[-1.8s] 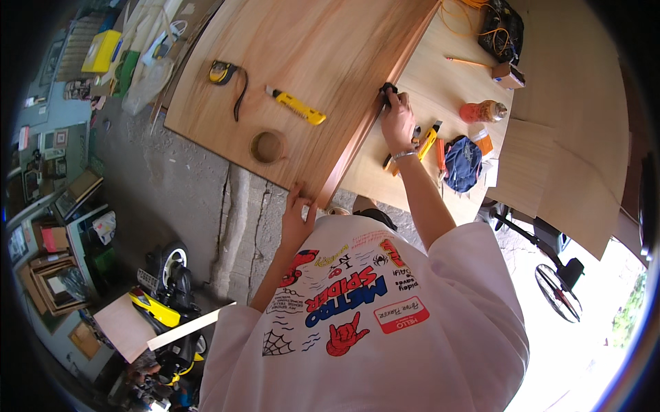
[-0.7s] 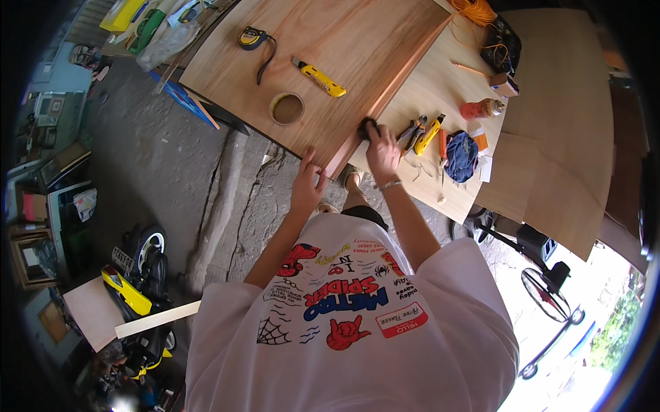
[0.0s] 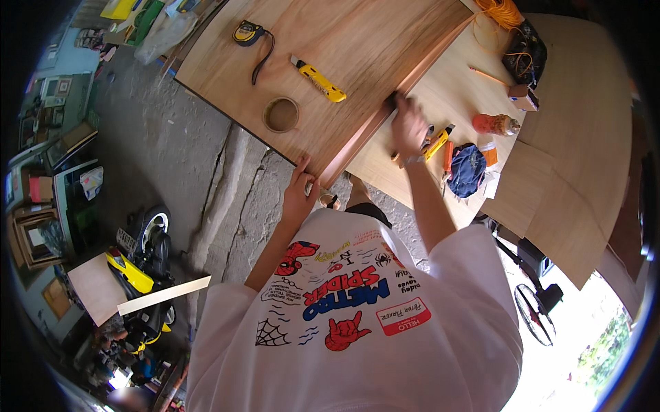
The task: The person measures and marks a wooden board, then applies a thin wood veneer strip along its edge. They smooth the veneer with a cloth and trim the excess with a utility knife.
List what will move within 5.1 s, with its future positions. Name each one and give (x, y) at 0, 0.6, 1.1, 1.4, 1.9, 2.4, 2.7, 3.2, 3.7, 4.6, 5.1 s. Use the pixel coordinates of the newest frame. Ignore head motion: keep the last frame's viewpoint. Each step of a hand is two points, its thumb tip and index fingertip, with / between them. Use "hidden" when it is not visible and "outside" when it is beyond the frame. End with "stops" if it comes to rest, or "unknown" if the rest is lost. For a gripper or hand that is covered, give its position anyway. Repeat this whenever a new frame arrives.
black cloth: (394, 101) (414, 79) (353, 152) (424, 70) (464, 24) (459, 28) (407, 84) (380, 115) (436, 31) (465, 15) (460, 15)
left hand: (317, 182)/(312, 183) (319, 180)/(314, 181) (318, 181)/(314, 182) (315, 186)/(311, 186) (309, 192)/(307, 192) (311, 189)/(309, 189) (314, 185)/(311, 185) (317, 183)/(313, 184) (313, 189)/(311, 189) stops
right hand: (400, 114)/(397, 98) (414, 93)/(412, 79) (364, 163)/(356, 143) (426, 82)/(424, 64) (465, 30)/(465, 21) (460, 36)/(460, 25) (411, 96)/(409, 80) (386, 126)/(385, 107) (442, 37)/(441, 28) (468, 21)/(466, 12) (465, 22)/(463, 13)

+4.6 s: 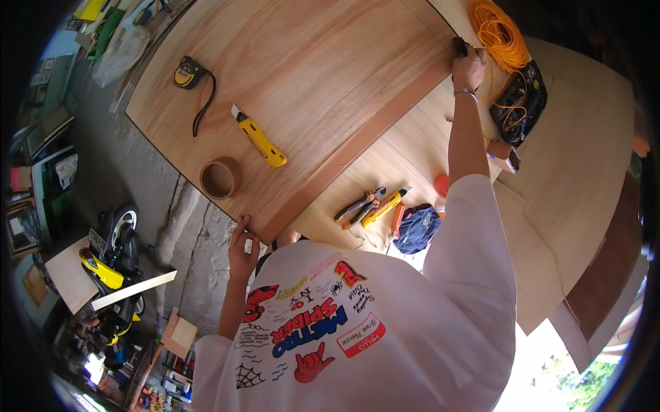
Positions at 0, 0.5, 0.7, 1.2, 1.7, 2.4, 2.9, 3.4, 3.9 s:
black cloth: (460, 47) (453, 47) (448, 51) (292, 202) (289, 202) (271, 226) (265, 226) (311, 138) (311, 138)
yellow utility knife: (260, 137) (260, 137) (260, 137) (260, 137) (260, 137) (260, 137) (260, 137) (251, 120) (313, 210)
thin brown veneer strip: (361, 141) (359, 143) (357, 145) (359, 144) (360, 144) (355, 149) (352, 154) stops
left hand: (255, 238)/(253, 238) (256, 237)/(254, 238) (257, 236)/(255, 236) (260, 232)/(257, 233) (263, 230)/(258, 230) (265, 227)/(261, 223) (254, 227)/(249, 226) (274, 225)/(262, 220) (279, 224)/(267, 214)
right hand: (462, 56)/(462, 44) (458, 57)/(458, 46) (449, 61)/(453, 51) (308, 206)/(301, 188) (304, 203)/(299, 190) (288, 230)/(279, 217) (286, 226)/(277, 213) (262, 135)/(270, 105) (316, 211)/(319, 194)

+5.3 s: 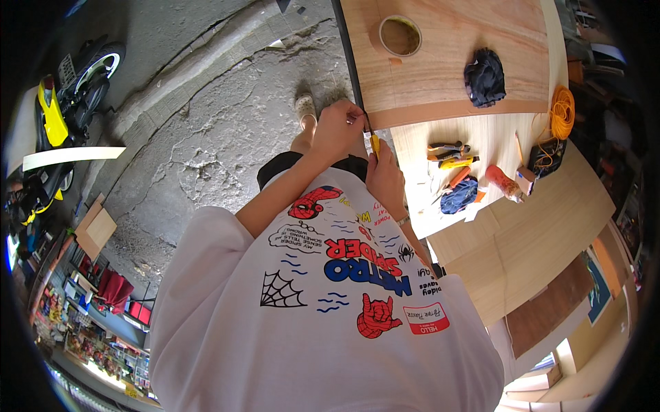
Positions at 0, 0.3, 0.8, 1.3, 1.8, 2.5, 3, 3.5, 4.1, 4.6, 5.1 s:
yellow utility knife: (375, 145) (375, 146) (375, 151) (386, 168) (400, 169) (453, 131) (472, 131) (461, 159) (466, 158) (511, 200) (519, 203)
large wooden board: (449, 51) (449, 51) (449, 51) (449, 51) (449, 51) (419, 44) (411, 43) (419, 27) (393, 19) (442, 14) (442, 14)
thin brown veneer strip: (460, 109) (460, 109) (460, 109) (460, 109) (460, 109) (441, 114) (433, 114) (438, 110) (398, 100) (423, 107) (423, 107)
bottle with orange contents: (503, 182) (503, 182) (503, 182) (503, 182) (503, 182) (503, 182) (503, 182) (503, 182) (503, 182) (505, 183) (520, 186)
left hand: (362, 118)/(359, 115) (361, 118)/(358, 116) (361, 117)/(358, 115) (361, 114)/(358, 112) (367, 144)/(353, 114) (349, 130)/(340, 120) (342, 130)/(334, 114) (332, 68)/(326, 76) (254, 50)/(260, 53) (326, 61)/(314, 44) (511, 125)/(517, 123)
right hand: (371, 156)/(382, 139) (370, 157)/(382, 140) (371, 162)/(381, 146) (380, 178)/(391, 163) (392, 177)/(403, 165) (430, 119)/(457, 129) (449, 118)/(474, 130) (446, 148)/(461, 161) (453, 157)/(467, 165) (500, 180)/(507, 198) (516, 187)/(517, 200)

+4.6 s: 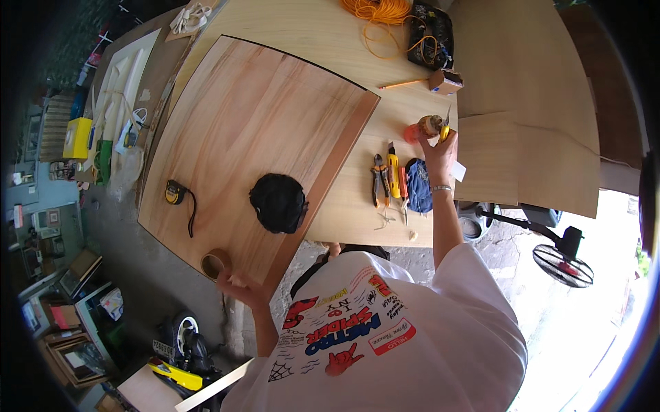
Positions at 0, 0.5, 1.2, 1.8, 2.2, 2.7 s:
yellow utility knife: (445, 129) (463, 110) (398, 116) (389, 109) stops
bottle with orange contents: (424, 129) (442, 100) stops
left hand: (238, 271)/(228, 270) (359, 102)/(360, 92) (364, 96)/(360, 95) stops
right hand: (419, 133)/(445, 129) (443, 106)/(462, 106) (404, 126)/(400, 108) (397, 119)/(392, 103) stops

